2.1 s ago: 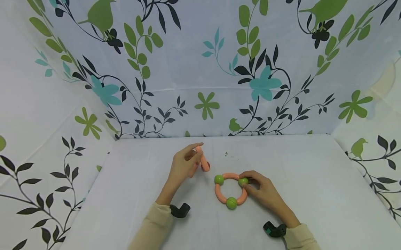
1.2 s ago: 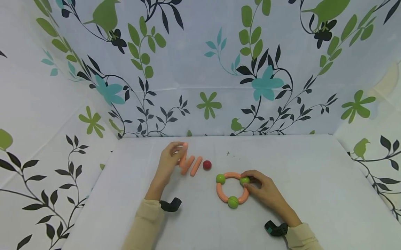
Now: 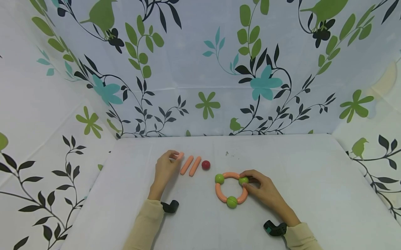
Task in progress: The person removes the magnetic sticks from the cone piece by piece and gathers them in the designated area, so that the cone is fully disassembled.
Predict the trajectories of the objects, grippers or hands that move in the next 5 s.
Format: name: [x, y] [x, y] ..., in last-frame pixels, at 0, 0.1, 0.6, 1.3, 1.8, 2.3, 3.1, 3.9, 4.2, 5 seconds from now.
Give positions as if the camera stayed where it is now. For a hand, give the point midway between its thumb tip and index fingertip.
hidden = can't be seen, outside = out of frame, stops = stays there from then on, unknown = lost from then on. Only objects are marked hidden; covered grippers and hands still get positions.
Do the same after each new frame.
straight peach magnetic stick: [179, 158] [180, 158] [180, 162] [179, 164] stops
green magnetic ball: [232, 202] [232, 202] [232, 202] [232, 202] [232, 202] [232, 202] [242, 205] [244, 206] stops
green magnetic ball: [219, 179] [219, 179] [219, 179] [219, 179] [219, 179] [219, 179] hidden [221, 197] stops
curved peach magnetic stick: [244, 196] [244, 196] [244, 196] [244, 196] [244, 196] [243, 196] [246, 192] [244, 186] stops
curved peach magnetic stick: [231, 175] [231, 175] [231, 175] [231, 175] [231, 175] [231, 175] [226, 181] stops
curved peach magnetic stick: [220, 194] [220, 194] [220, 194] [220, 194] [220, 194] [221, 195] [227, 205] [229, 208] stops
left hand: [177, 156] [177, 157] [179, 160] [185, 156] [209, 167] [220, 174] [226, 177] stops

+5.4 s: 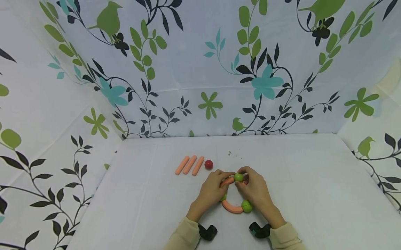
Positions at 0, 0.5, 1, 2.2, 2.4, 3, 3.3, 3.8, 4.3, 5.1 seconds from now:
green magnetic ball: [239, 178] [239, 176] [242, 174] [225, 170] [223, 169] [219, 167] stops
green magnetic ball: [247, 206] [246, 206] [246, 206] [246, 206] [246, 206] [246, 206] [246, 206] [246, 206] [242, 210] [239, 215]
curved peach magnetic stick: [246, 185] [246, 188] [247, 192] [247, 192] [247, 192] [247, 192] [247, 192] [247, 192] [244, 199] hidden
curved peach magnetic stick: [228, 181] [228, 182] [228, 182] [226, 182] [226, 182] [226, 182] [226, 182] [226, 182] [223, 184] [221, 188]
curved peach magnetic stick: [232, 208] [234, 209] [234, 209] [234, 209] [234, 209] [236, 211] [235, 210] [235, 210] [233, 214] [230, 217]
left hand: [228, 179] [227, 180] [227, 180] [231, 197] [234, 203] [234, 211] [232, 211] [232, 211] [232, 211] [230, 215]
right hand: [234, 178] [235, 177] [237, 174] [221, 169] [218, 168] [217, 165] [230, 166] [239, 184] [240, 199] [239, 212]

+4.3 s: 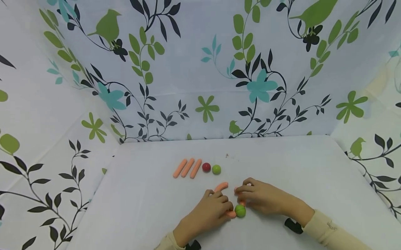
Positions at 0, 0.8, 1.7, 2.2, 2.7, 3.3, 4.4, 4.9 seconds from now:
green magnetic ball: [240, 210] [237, 216] [236, 216] [236, 216] [235, 216] [234, 225] [234, 234] [235, 234]
curved peach magnetic stick: [242, 200] hidden hidden [246, 195] [237, 190] [229, 176] [228, 173] [228, 173]
curved peach magnetic stick: [221, 186] [219, 189] [218, 189] [218, 189] [217, 190] [221, 195] [234, 202] [235, 203]
curved peach magnetic stick: [231, 215] [228, 218] [227, 218] [226, 218] [226, 219] [223, 226] stops
left hand: [230, 212] [228, 216] [227, 217] [227, 218] [226, 218] [218, 222] [220, 218] [220, 218]
right hand: [238, 200] [237, 213] [237, 213] [236, 206] [229, 188] [224, 174] [225, 200] [224, 203]

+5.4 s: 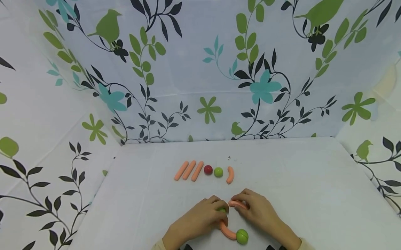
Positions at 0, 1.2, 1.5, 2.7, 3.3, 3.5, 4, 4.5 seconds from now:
green magnetic ball: [242, 237] [239, 216] [238, 211] [238, 210] [238, 211] [238, 211] [239, 211] [243, 202]
green magnetic ball: [223, 210] [213, 219] [214, 217] [213, 216] [214, 216] [213, 217] [213, 219] [215, 214]
curved peach magnetic stick: [238, 204] [250, 178] [249, 173] stops
curved peach magnetic stick: [227, 232] [227, 224] [227, 221] stops
left hand: [222, 226] [218, 223] [217, 220] [215, 218] [216, 217] stops
right hand: [228, 203] [242, 176] [242, 171] [239, 197] [233, 209] [231, 212] [230, 212] [235, 204]

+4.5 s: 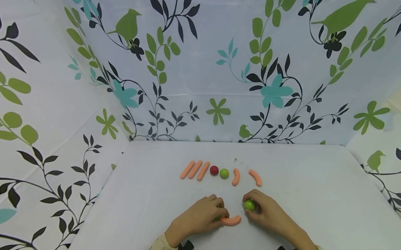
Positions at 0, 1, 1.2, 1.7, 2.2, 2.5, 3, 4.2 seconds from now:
green magnetic ball: [249, 205] [243, 180] stops
green magnetic ball: [220, 215] [225, 206] [226, 203] [225, 203] [228, 205] [230, 204] [234, 205] [232, 202]
curved peach magnetic stick: [231, 222] [231, 223] [229, 223] [227, 222] [226, 224] [226, 223] [222, 218] [215, 203]
left hand: [223, 221] [226, 220] [224, 219] [223, 218] [222, 219] [223, 219] [223, 217] [210, 211]
right hand: [241, 206] [238, 180] [238, 180] [242, 185] [231, 200] [227, 203] [228, 205] [226, 202]

